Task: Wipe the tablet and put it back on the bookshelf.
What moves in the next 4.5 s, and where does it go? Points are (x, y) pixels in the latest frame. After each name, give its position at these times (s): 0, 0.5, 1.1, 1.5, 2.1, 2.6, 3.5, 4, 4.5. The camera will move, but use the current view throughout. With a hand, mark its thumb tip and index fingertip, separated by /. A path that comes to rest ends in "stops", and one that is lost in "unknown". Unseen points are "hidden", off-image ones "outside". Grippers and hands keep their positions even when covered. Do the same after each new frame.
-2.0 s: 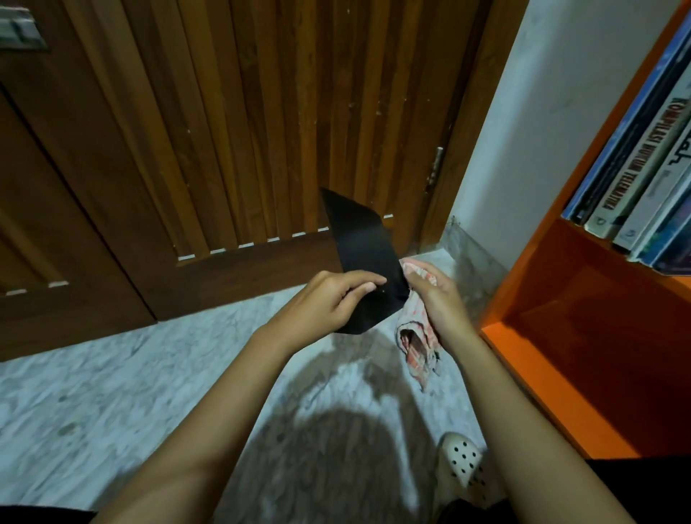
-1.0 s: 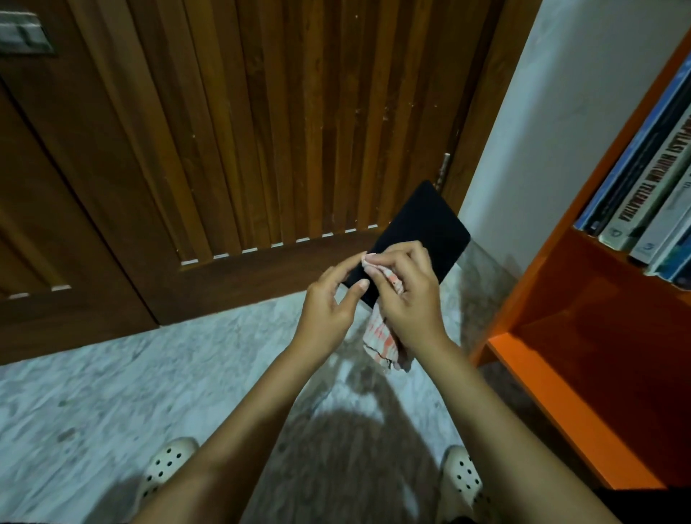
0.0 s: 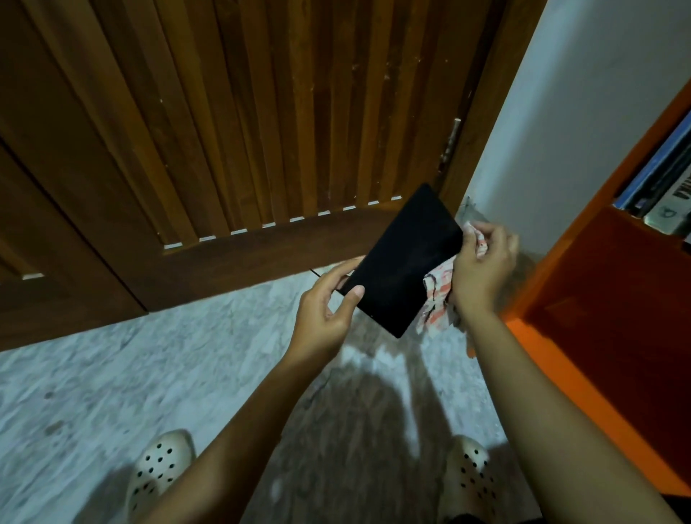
black tablet-like metal bookend: (402, 260) (361, 288) (404, 250) outside outside outside outside outside outside
red and white checked rag: (445, 283) (377, 386) (379, 393) hidden hidden hidden hidden hidden hidden
row of books: (664, 189) (664, 189) (664, 189) (664, 189) (664, 189) outside outside outside outside
left hand: (361, 285)/(367, 260) (335, 307)/(334, 292) (369, 279)/(372, 254) outside outside outside outside outside outside
right hand: (471, 227)/(466, 230) (383, 351)/(384, 353) (439, 254)/(441, 246) outside outside outside outside outside outside

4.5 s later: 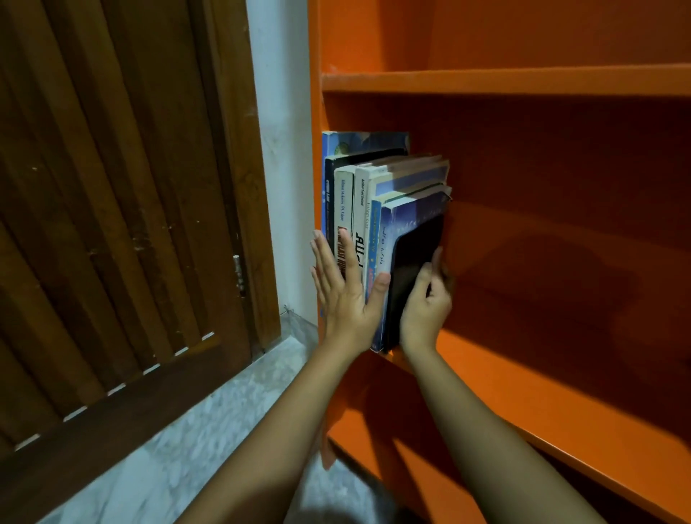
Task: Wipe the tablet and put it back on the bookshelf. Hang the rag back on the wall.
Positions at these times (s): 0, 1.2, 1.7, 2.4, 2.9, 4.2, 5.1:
red and white checked rag: hidden outside (149, 332) hidden hidden hidden hidden
row of books: (378, 232) hidden (340, 238) hidden hidden hidden hidden
left hand: (386, 269)/(340, 230) outside (103, 340)/(125, 338) unknown
right hand: (429, 258)/(419, 254) outside (146, 301)/(137, 288) unknown

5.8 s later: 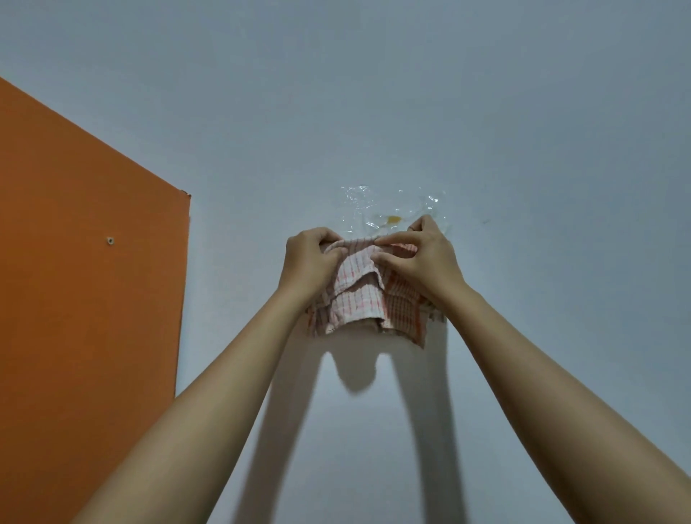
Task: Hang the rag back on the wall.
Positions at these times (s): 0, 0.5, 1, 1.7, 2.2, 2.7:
red and white checked rag: (369, 292) (369, 300) (380, 308) (376, 306) (374, 303) (383, 304)
left hand: (344, 247)/(344, 242) (359, 249)/(365, 236) (377, 258)/(375, 247) (374, 277)/(382, 261) (363, 282)/(370, 281) (371, 271)/(375, 265)
right hand: (366, 254)/(372, 239) (381, 247)/(377, 252) (382, 244)/(374, 247) (381, 258)/(377, 251) (382, 274)/(383, 266) (410, 287)/(414, 276)

